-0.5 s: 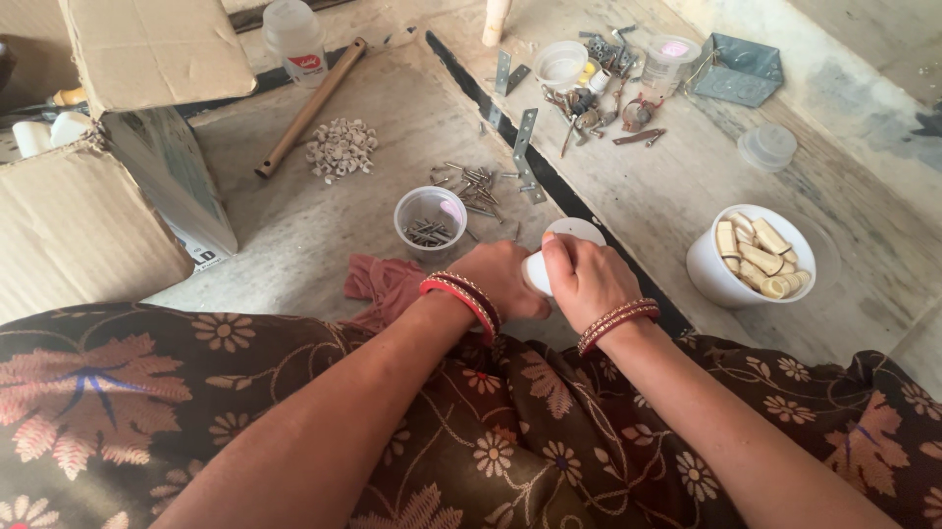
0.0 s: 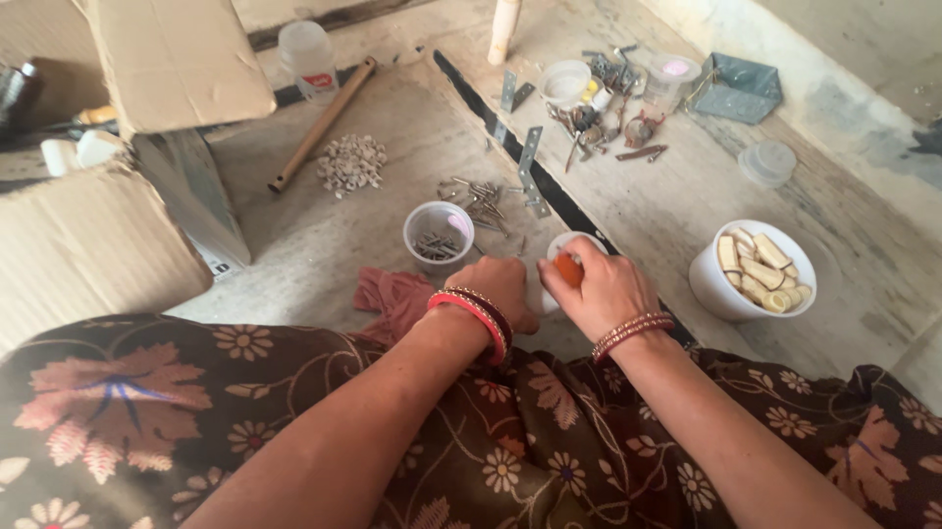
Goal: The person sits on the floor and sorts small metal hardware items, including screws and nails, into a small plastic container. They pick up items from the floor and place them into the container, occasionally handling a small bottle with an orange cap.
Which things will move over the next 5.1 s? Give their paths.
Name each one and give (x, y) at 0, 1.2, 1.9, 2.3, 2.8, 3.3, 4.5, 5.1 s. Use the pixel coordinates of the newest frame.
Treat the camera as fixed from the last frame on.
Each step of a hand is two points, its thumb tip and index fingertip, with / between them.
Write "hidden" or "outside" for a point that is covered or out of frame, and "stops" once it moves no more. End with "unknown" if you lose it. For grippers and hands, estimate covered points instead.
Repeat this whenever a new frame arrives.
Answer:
small white bottle with orange cap: (561, 276) (528, 289) stops
handful of metal screws and nails: (480, 203) (480, 203) (480, 203) (458, 189) (466, 190) (471, 199) hidden (466, 226)
left hand: (526, 326)/(512, 296) (439, 180)/(443, 163) (427, 195)/(430, 184) (422, 195)/(424, 184) (423, 199)/(426, 191) (429, 188)/(438, 184) (457, 176)/(470, 174) (472, 194)/(492, 210)
right hand: (541, 268)/(564, 252) (488, 240)/(489, 219) (494, 222)/(502, 207) (465, 219)/(468, 202) (489, 189)/(485, 176) (485, 212)/(473, 184) (517, 193)/(516, 183) (511, 221)/(508, 203)

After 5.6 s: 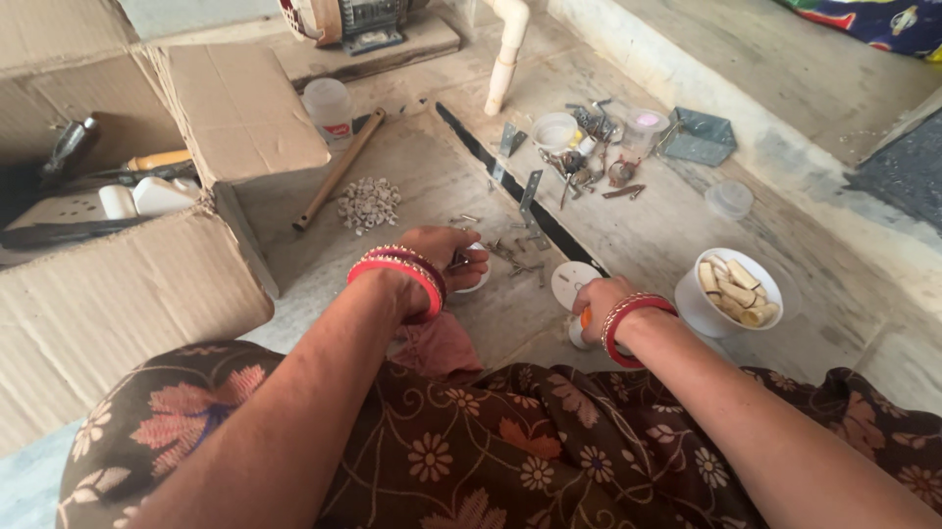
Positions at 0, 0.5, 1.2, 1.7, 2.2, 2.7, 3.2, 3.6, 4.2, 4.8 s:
left hand: (473, 235)/(479, 245) (470, 233)/(484, 239) (466, 274)/(467, 259) (440, 207)/(452, 228) (447, 196)/(462, 239) (449, 199)/(463, 239) (440, 192)/(451, 229) (451, 188)/(458, 228) (443, 187)/(445, 227) (460, 189)/(465, 252)
right hand: (590, 334)/(578, 311) (502, 253)/(487, 235) (482, 247)/(472, 236) (474, 253)/(471, 237) (466, 274)/(464, 255) (473, 266)/(457, 249) (475, 264)/(477, 252) (462, 248)/(459, 231) (477, 248)/(477, 243) (468, 258)/(458, 248)

